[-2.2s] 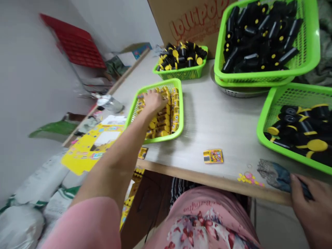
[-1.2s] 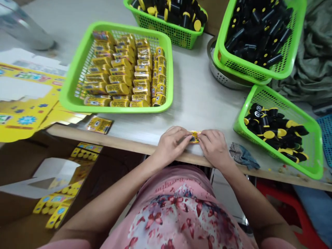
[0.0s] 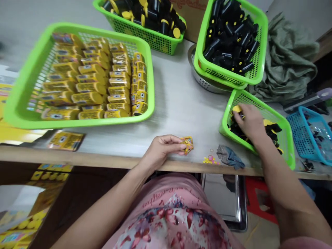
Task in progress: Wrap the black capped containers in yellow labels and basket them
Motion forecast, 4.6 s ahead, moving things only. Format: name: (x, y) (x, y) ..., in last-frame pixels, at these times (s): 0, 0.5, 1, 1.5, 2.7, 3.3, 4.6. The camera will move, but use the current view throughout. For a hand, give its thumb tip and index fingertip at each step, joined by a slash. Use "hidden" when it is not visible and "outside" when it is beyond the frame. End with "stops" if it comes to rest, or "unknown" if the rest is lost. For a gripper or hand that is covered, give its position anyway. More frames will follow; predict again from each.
yellow label sleeve: (187, 145) (189, 144) (186, 146) (182, 143) (183, 146) (179, 137) (56, 30)
black container with yellow cap: (238, 111) (198, 135) (190, 137) (186, 137) (183, 144) (178, 136) (63, 33)
left hand: (190, 147)/(185, 145) (188, 143)/(185, 141) (189, 145)/(186, 141) (188, 142)/(185, 135) (184, 137)/(189, 142) (185, 142)/(180, 129) unknown
right hand: (235, 113)/(234, 109) (203, 130)/(199, 130) (195, 133)/(194, 133) (190, 138)/(192, 134) (182, 151)/(186, 130) (180, 149)/(177, 127) (63, 24)/(65, 28)

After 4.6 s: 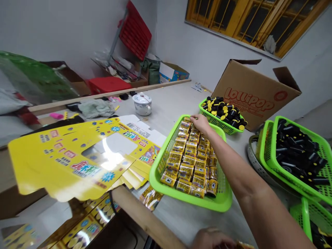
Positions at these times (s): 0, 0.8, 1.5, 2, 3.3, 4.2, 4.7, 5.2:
yellow label sleeve: (187, 120) hidden hidden hidden (227, 153) stops
right hand: (191, 118)/(189, 118) outside outside outside outside/(272, 248) outside/(267, 248) outside/(278, 245) outside

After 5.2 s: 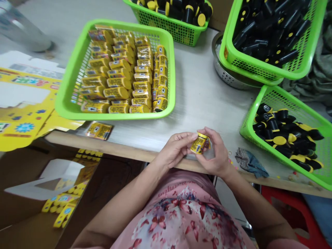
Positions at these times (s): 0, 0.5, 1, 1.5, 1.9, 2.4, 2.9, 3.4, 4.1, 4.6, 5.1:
yellow label sleeve: (199, 145) (197, 146) (198, 139) (161, 61) (137, 91) stops
black container with yellow cap: (200, 142) (198, 145) (198, 139) (161, 61) (137, 91) stops
left hand: (200, 136)/(204, 140) (203, 139)/(200, 140) (200, 146)/(197, 132) (182, 149)/(184, 133) (182, 150)/(189, 141) (178, 144)/(184, 140) (182, 138)/(183, 134) (198, 148)/(206, 138) (205, 149)/(202, 146) (202, 138)/(200, 143) (205, 143)/(200, 145)
right hand: (197, 150)/(206, 130) (197, 151)/(200, 131) (198, 151)/(194, 132) (158, 62)/(152, 55) (130, 86)/(131, 83) (176, 114)/(170, 109) (247, 161)/(243, 155) (248, 158)/(252, 159) (208, 148)/(200, 139) (216, 135)/(205, 135) (202, 137)/(201, 139)

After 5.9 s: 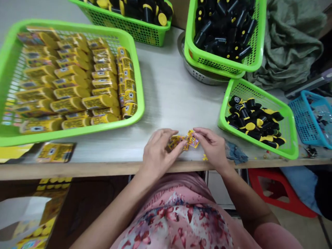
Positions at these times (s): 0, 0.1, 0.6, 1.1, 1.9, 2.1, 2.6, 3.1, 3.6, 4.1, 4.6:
yellow label sleeve: (192, 139) (188, 140) (190, 140) (187, 147) (179, 143) (181, 145) (181, 145) (182, 146) (184, 146) (177, 148) (175, 147)
black container with yellow cap: hidden hidden (256, 128) (238, 124) (196, 144) (197, 143) (197, 143) (197, 143) (197, 139) (187, 139) (183, 137)
left hand: (183, 141)/(179, 136) (189, 142)/(187, 144) (190, 143)/(185, 143) (188, 150)/(183, 147) (179, 142)/(176, 141) (180, 145)/(178, 145) (181, 146)/(181, 146) (181, 147)/(179, 145) (182, 147)/(180, 146) (184, 149)/(182, 142) (183, 145)/(178, 140)
right hand: (194, 135)/(191, 131) (192, 136)/(189, 132) (251, 126)/(246, 119) (243, 125)/(243, 114) (198, 149)/(194, 142) (197, 148)/(196, 137) (193, 144)/(190, 144) (197, 149)/(193, 139) (199, 143)/(196, 131) (189, 144)/(189, 131) (184, 147)/(181, 129)

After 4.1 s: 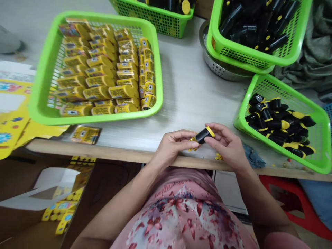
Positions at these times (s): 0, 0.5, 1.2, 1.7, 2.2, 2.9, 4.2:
yellow label sleeve: (194, 143) (192, 142) (193, 140) (194, 140) (191, 146) (162, 142) (119, 80)
black container with yellow cap: (204, 135) (201, 132) (195, 138) (195, 138) (192, 145) (162, 142) (119, 80)
left hand: (200, 145)/(198, 137) (199, 141)/(194, 135) (202, 147)/(196, 136) (193, 133)/(200, 136) (198, 142)/(195, 141) (174, 149)/(168, 120) (165, 136)/(165, 133)
right hand: (205, 140)/(206, 127) (200, 143)/(199, 124) (200, 138)/(203, 129) (193, 147)/(200, 123) (195, 152)/(195, 130) (185, 145)/(157, 140) (196, 143)/(188, 141)

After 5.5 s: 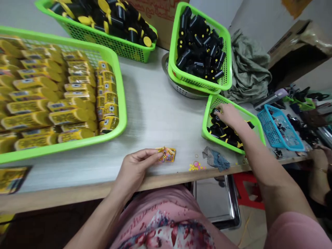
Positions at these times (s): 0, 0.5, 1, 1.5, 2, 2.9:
yellow label sleeve: (165, 154) (162, 155) (164, 155) (161, 154) (160, 154) (158, 154)
black container with yellow cap: hidden hidden (173, 142) (168, 141) (165, 143) (160, 152)
right hand: (216, 113)/(215, 111) (217, 111)/(215, 104) (173, 141)/(170, 134) (167, 144)/(166, 133) (167, 146)/(163, 135) (161, 149)/(167, 140)

